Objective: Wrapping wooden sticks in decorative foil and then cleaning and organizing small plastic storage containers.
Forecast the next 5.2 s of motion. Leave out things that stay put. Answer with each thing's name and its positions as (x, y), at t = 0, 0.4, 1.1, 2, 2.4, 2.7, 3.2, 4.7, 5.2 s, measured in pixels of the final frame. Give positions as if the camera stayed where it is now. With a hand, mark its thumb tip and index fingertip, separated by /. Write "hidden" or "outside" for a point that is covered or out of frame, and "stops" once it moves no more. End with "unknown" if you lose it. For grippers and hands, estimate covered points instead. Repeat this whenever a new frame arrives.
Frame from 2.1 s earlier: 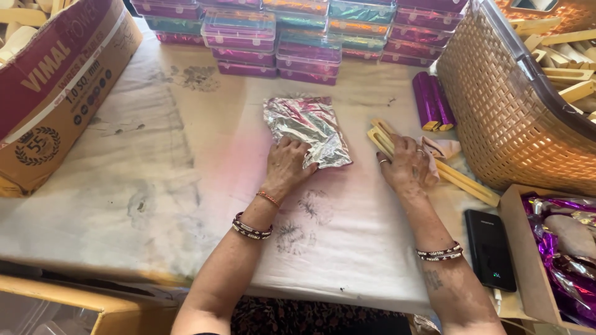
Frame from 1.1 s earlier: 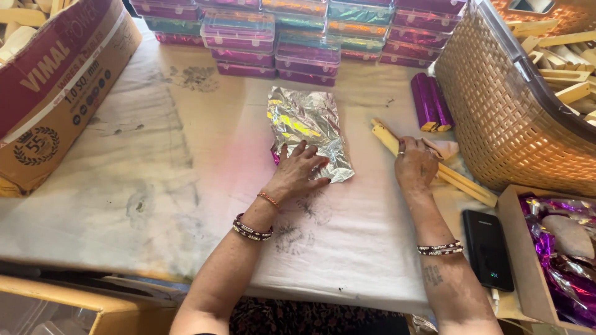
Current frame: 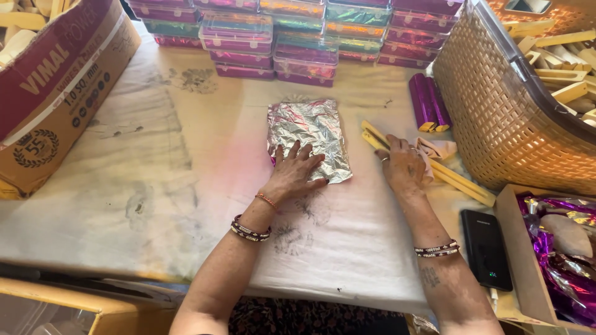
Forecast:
silver and magenta foil sheet: (308, 140) (308, 134) (312, 137) (322, 139) (324, 150) (327, 144) stops
bunch of pale wooden sticks: (384, 143) (406, 117) (388, 126) (346, 150) (355, 147) (377, 136) (396, 126) (341, 142) (326, 164)
left hand: (325, 183)/(322, 156) (326, 183)/(323, 156) (328, 184)/(326, 158) (337, 191)/(337, 165) (321, 179)/(319, 160) (330, 188)/(322, 152) (331, 187)/(324, 153) (327, 184)/(310, 126) (306, 148)/(310, 136)
right hand: (380, 151)/(390, 136) (391, 135)/(411, 118) (382, 141)/(399, 119) (353, 161)/(358, 142) (362, 161)/(364, 141) (378, 148)/(386, 129) (379, 139)/(398, 125) (353, 163)/(356, 142) (337, 179)/(337, 156)

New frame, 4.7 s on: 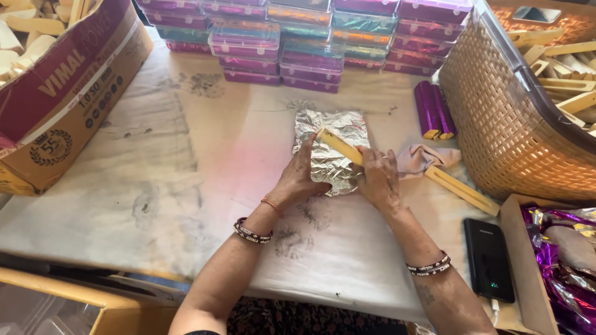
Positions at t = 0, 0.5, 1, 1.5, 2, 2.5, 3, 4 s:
silver and magenta foil sheet: (331, 151) (331, 147) (330, 143) (331, 139) (330, 144) stops
bunch of pale wooden sticks: (345, 149) (329, 170) (333, 174) (337, 169) hidden hidden hidden hidden
left hand: (329, 190)/(314, 133) (310, 154)/(314, 143) (331, 195)/(329, 169) (323, 173)/(322, 168) (318, 161)/(317, 161) (330, 166)/(336, 161) (332, 177)/(336, 165) (320, 176)/(316, 151)
right hand: (356, 170)/(360, 149) (340, 186)/(340, 163) (344, 184)/(341, 161) (346, 178)/(341, 159) (347, 174)/(346, 160) (349, 168)/(349, 163) (387, 143)/(391, 134) (351, 167)/(348, 158)

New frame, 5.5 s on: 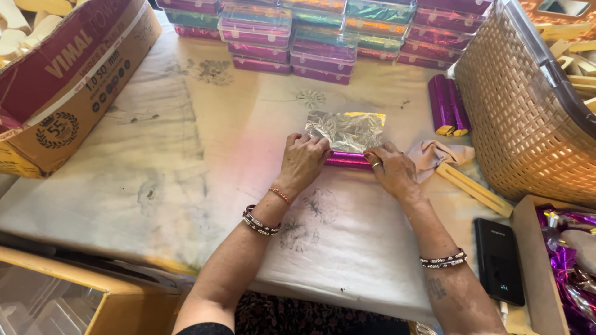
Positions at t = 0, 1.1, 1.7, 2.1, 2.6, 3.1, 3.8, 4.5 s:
silver and magenta foil sheet: (346, 140) (350, 142) (351, 150) (351, 148) (352, 156) stops
left hand: (330, 151)/(325, 150) (327, 157)/(328, 137) (330, 158)/(326, 146) (331, 158)/(328, 143) (328, 157)/(329, 146) (327, 162)/(330, 141) stops
right hand: (367, 156)/(367, 152) (364, 162)/(363, 145) (371, 157)/(368, 150) (366, 162)/(370, 146) (369, 162)/(375, 148) (372, 155)/(375, 149) (373, 168)/(377, 154) (368, 166)/(370, 147)

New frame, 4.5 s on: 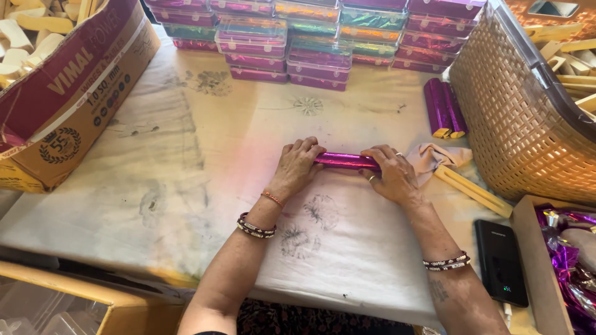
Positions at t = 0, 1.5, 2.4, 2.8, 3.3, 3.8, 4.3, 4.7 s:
silver and magenta foil sheet: (346, 161) (327, 150) (424, 94) (451, 93) (450, 97) (455, 101) stops
left hand: (321, 167)/(323, 149) (321, 145)/(317, 143) (339, 172)/(342, 167) (339, 174)/(342, 167) (338, 173)/(341, 166) (336, 171)/(340, 164) (328, 162)/(331, 156) (324, 161)/(327, 154)
right hand: (363, 170)/(365, 151) (345, 176)/(349, 152) (427, 124)/(446, 111) (447, 114)/(461, 113) (445, 121)/(463, 117) (396, 164)/(404, 160) (377, 178)/(383, 169) (379, 179)/(385, 169)

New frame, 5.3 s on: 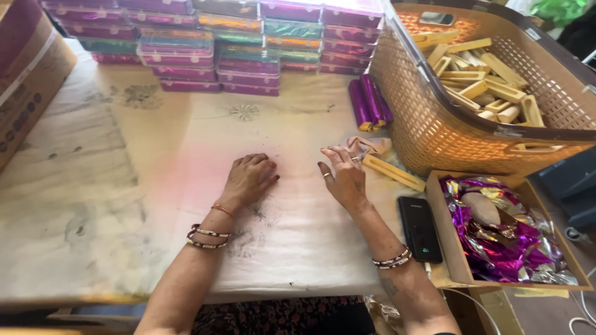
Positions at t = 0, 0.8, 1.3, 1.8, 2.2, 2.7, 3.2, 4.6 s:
pale pink cloth: (367, 148) (367, 148) (367, 148) (367, 148) (367, 148) (367, 148) (367, 148) (356, 141)
clear plastic box: hidden outside outside outside outside outside hidden (261, 144)
left hand: (276, 179)/(273, 168) (268, 184)/(265, 172) outside outside outside outside outside (252, 143)/(227, 125)
right hand: (321, 166)/(324, 152) (311, 174)/(310, 162) (313, 170)/(311, 158) (314, 172)/(312, 160) (317, 174)/(314, 161) (314, 173)/(311, 160) (313, 172)/(312, 160) (341, 154)/(343, 149)

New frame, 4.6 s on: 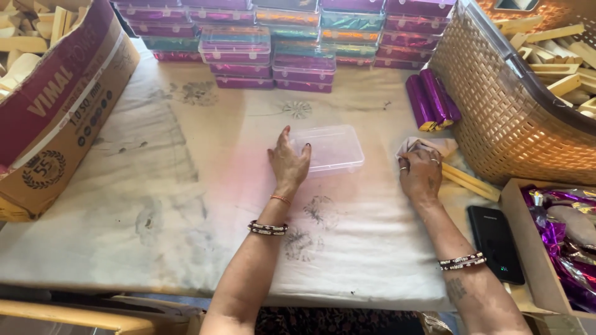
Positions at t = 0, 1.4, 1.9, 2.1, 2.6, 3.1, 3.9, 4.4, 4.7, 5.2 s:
pale pink cloth: (425, 148) (361, 149) (372, 152) (383, 152) (362, 145) (386, 162) (340, 144) (393, 137) (340, 150) (402, 138)
clear plastic box: (328, 150) (364, 149) (365, 150) (363, 151) (365, 145) (330, 128) (370, 154) stops
left hand: (308, 146)/(285, 127) (331, 147)/(320, 130) (343, 157)/(333, 140) (353, 168)/(333, 142) (348, 168)/(329, 140) (321, 155)/(300, 127) (349, 174)/(337, 146) (351, 176)/(337, 144) (346, 169)/(336, 150) (349, 176)/(333, 138)
right hand: (400, 160)/(403, 155) (332, 164)/(338, 132) (347, 150)/(352, 123) (376, 139)/(383, 118) (338, 168)/(328, 140) (391, 140)/(392, 124) (340, 163)/(332, 152) (381, 140)/(384, 118) (335, 168)/(321, 151) (394, 132)/(392, 122)

